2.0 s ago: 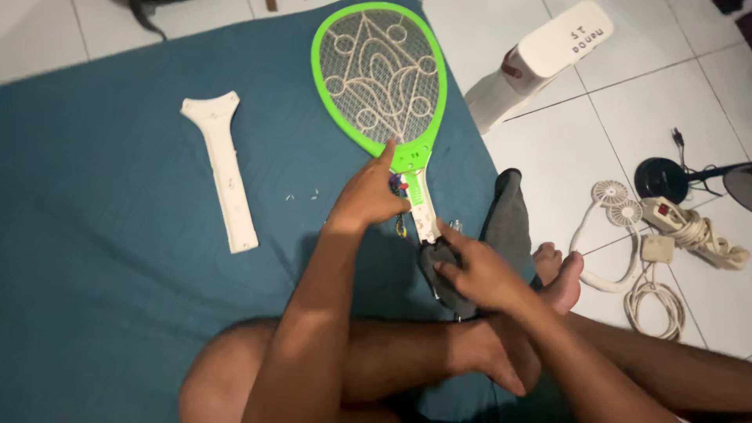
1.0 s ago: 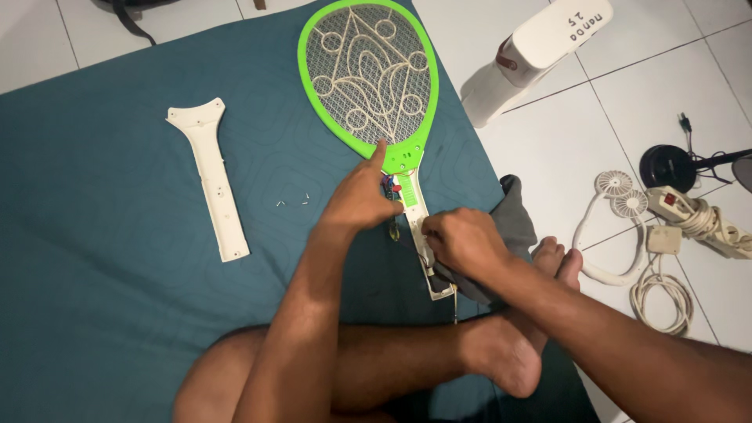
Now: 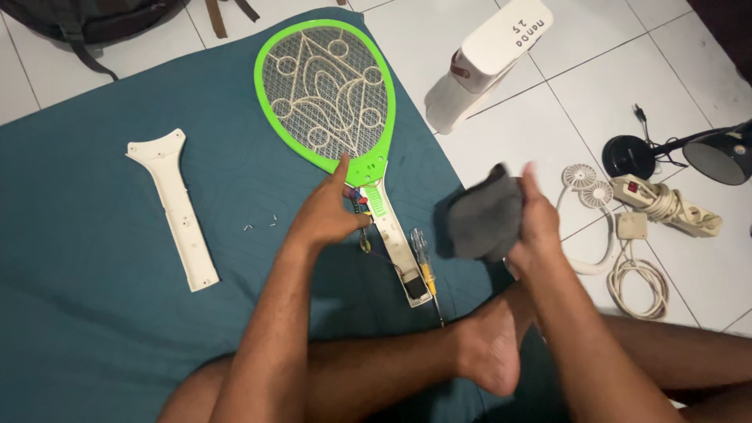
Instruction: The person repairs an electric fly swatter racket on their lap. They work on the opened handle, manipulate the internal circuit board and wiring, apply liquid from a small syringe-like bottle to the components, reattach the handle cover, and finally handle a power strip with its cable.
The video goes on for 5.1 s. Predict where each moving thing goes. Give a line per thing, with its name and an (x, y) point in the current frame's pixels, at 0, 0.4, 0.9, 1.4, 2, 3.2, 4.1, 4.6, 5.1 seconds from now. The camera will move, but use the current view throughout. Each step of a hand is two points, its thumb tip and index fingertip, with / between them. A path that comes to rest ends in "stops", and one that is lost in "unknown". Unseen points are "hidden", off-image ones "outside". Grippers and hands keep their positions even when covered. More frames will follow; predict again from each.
dark gray cloth: (484, 217) (492, 232) (475, 233) (473, 231) (444, 231) (480, 241) (470, 241) (475, 254) (455, 265)
small black battery: (415, 288) (415, 288) (415, 288) (415, 288) (415, 288) (415, 288) (415, 288) (401, 256) (387, 226)
left hand: (364, 223)/(339, 155) (379, 220)/(349, 155) (385, 220)/(354, 150) (382, 217)/(354, 149) (379, 215)/(355, 149) (387, 220)/(353, 148) (381, 211)/(351, 145) (413, 279)/(416, 253) (393, 227)/(387, 208)
right hand: (525, 182)/(500, 186) (504, 210)/(500, 203) (418, 224)/(418, 222) (404, 210)/(406, 211) (423, 204)/(418, 203) (411, 266)/(401, 259) (442, 241)/(427, 231) (484, 236)/(475, 230) (443, 264)/(432, 252)

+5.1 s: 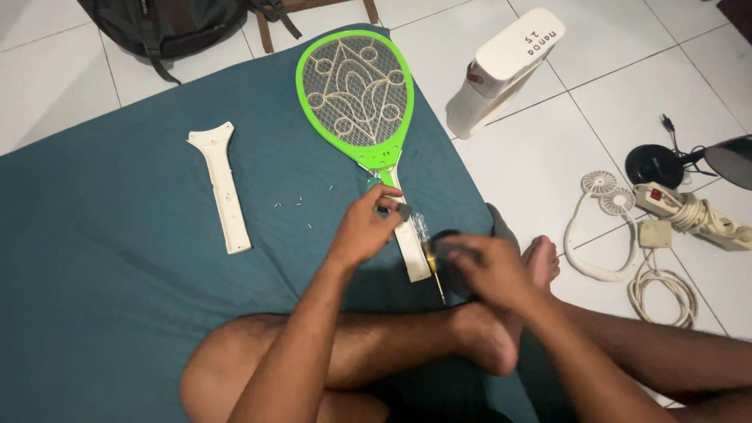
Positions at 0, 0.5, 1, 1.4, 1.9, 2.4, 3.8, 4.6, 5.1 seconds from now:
dark gray cloth: (464, 256) (496, 247) (498, 247) (495, 249) (456, 250) (487, 232) (449, 214) (488, 231) (439, 207)
green circuit board: (375, 188) (375, 188) (375, 188) (375, 188) (375, 188) (385, 205) (391, 214) (397, 221) (398, 216)
small black battery: (399, 211) (411, 220) (406, 221) (411, 225) (405, 225) (397, 216) (420, 282) stops
left hand: (406, 217)/(403, 200) (420, 228)/(415, 204) (412, 230)/(408, 209) (408, 234)/(405, 210) (397, 234)/(401, 215) (391, 230)/(389, 190) (394, 235)/(390, 214) (397, 249)/(396, 222) (396, 237)/(397, 214)
right hand: (453, 254)/(443, 243) (433, 278)/(417, 256) (424, 285)/(405, 270) (422, 288)/(409, 284) (450, 232)/(448, 222) (407, 225)/(406, 220) (426, 212)/(428, 202) (413, 247)/(408, 243) (438, 196)/(445, 197)

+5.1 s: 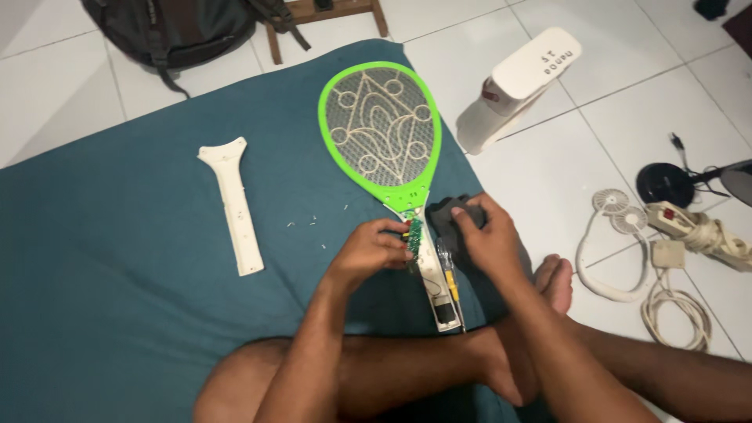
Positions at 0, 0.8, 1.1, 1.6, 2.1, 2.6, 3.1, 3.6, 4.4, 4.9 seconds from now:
dark gray cloth: (452, 226) (465, 249) (466, 239) (456, 237) (461, 233) (469, 239) (465, 244) (464, 239) (463, 233) (468, 239)
green circuit board: (414, 236) (422, 235) (436, 236) (421, 231) (428, 238) (423, 241) (419, 230) (423, 231) (425, 233) (422, 224)
left hand: (408, 255)/(408, 230) (436, 240)/(428, 227) (437, 245)/(431, 227) (436, 241)/(423, 216) (431, 249)/(426, 215) (425, 248)/(425, 217) (420, 238)/(418, 208) (423, 241)/(425, 212) (429, 244)/(430, 215) (425, 229)/(420, 197)
right hand: (452, 214)/(459, 215) (458, 227)/(465, 230) (469, 216)/(470, 215) (437, 242)/(433, 224) (439, 222)/(441, 212) (443, 239)/(429, 227) (443, 228)/(439, 216) (446, 219)/(441, 206) (446, 237)/(442, 228) (451, 248)/(442, 237)

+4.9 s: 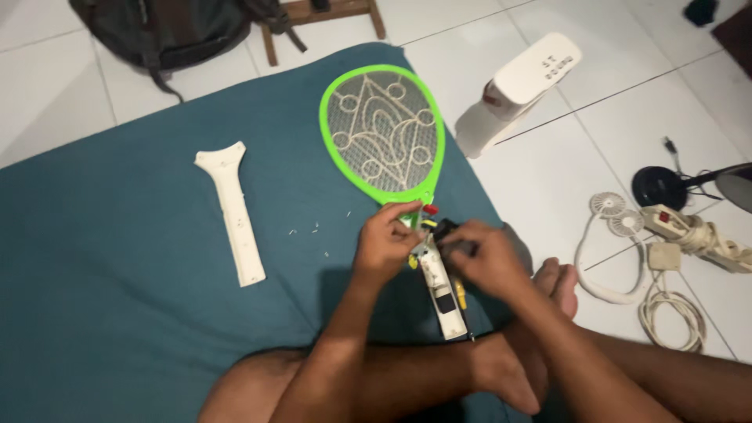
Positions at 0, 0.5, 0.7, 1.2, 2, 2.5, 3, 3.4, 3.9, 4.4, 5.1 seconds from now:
dark gray cloth: (470, 244) (468, 244) (465, 248) (472, 249) (497, 253) stops
left hand: (427, 234)/(422, 202) (426, 236)/(422, 207) (425, 233)/(423, 204) (428, 238)/(425, 208) (417, 243)/(434, 216) (411, 251)/(431, 216) (423, 253)/(433, 226) (424, 252)/(434, 224) (420, 241)/(424, 210) (421, 243)/(427, 210) (422, 242)/(420, 211)
right hand: (453, 254)/(444, 242) (481, 234)/(478, 222) (473, 240)/(473, 231) (449, 253)/(449, 240) (439, 258)/(442, 246) (434, 261)/(436, 248) (430, 265)/(432, 248) (429, 268)/(432, 247) (440, 257)/(445, 244) (436, 257)/(438, 243) (435, 251)/(439, 238)

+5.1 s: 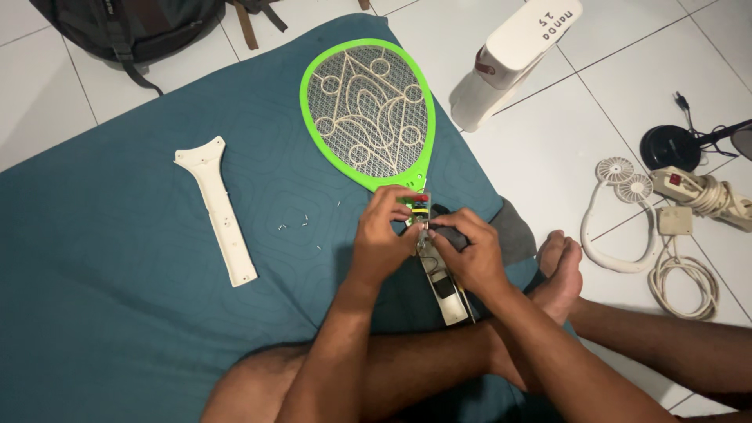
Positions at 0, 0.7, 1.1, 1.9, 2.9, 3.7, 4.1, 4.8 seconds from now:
dark gray cloth: (496, 235) (495, 234) (495, 234) (495, 234) (498, 234) (479, 219) (503, 209) (473, 221)
left hand: (419, 226)/(414, 194) (426, 234)/(426, 199) (419, 224)/(421, 202) (428, 234)/(425, 202) (414, 232)/(426, 205) stops
right hand: (433, 234)/(436, 221) (436, 231)/(435, 216) (433, 235)/(436, 222) (438, 235)/(438, 223) (430, 245)/(428, 230) (487, 198)/(490, 190) (511, 184)/(515, 177) (464, 209)/(466, 203)

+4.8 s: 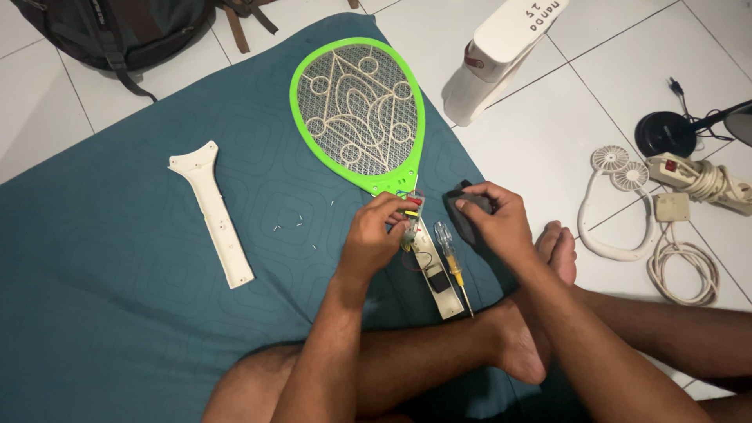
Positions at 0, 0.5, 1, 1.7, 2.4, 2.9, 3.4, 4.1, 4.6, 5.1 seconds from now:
dark gray cloth: (468, 215) (467, 212) (489, 221) stops
green circuit board: (411, 220) (414, 218) (421, 226) (418, 223) (423, 230) (413, 218) (421, 220) stops
left hand: (407, 224)/(416, 204) (411, 221)/(420, 200) (417, 232)/(415, 215) (406, 215)/(398, 204) (416, 227)/(416, 207) (410, 217)/(408, 203) (397, 220)/(400, 212) (412, 225)/(406, 214) (412, 224)/(407, 214) (418, 224)/(411, 208)
right hand: (459, 204)/(461, 197) (451, 207)/(457, 191) (426, 247)/(430, 218) (432, 233)/(428, 213) (436, 249)/(430, 219) (453, 229)/(446, 214) (425, 242)/(434, 221) (425, 248)/(429, 220) stops

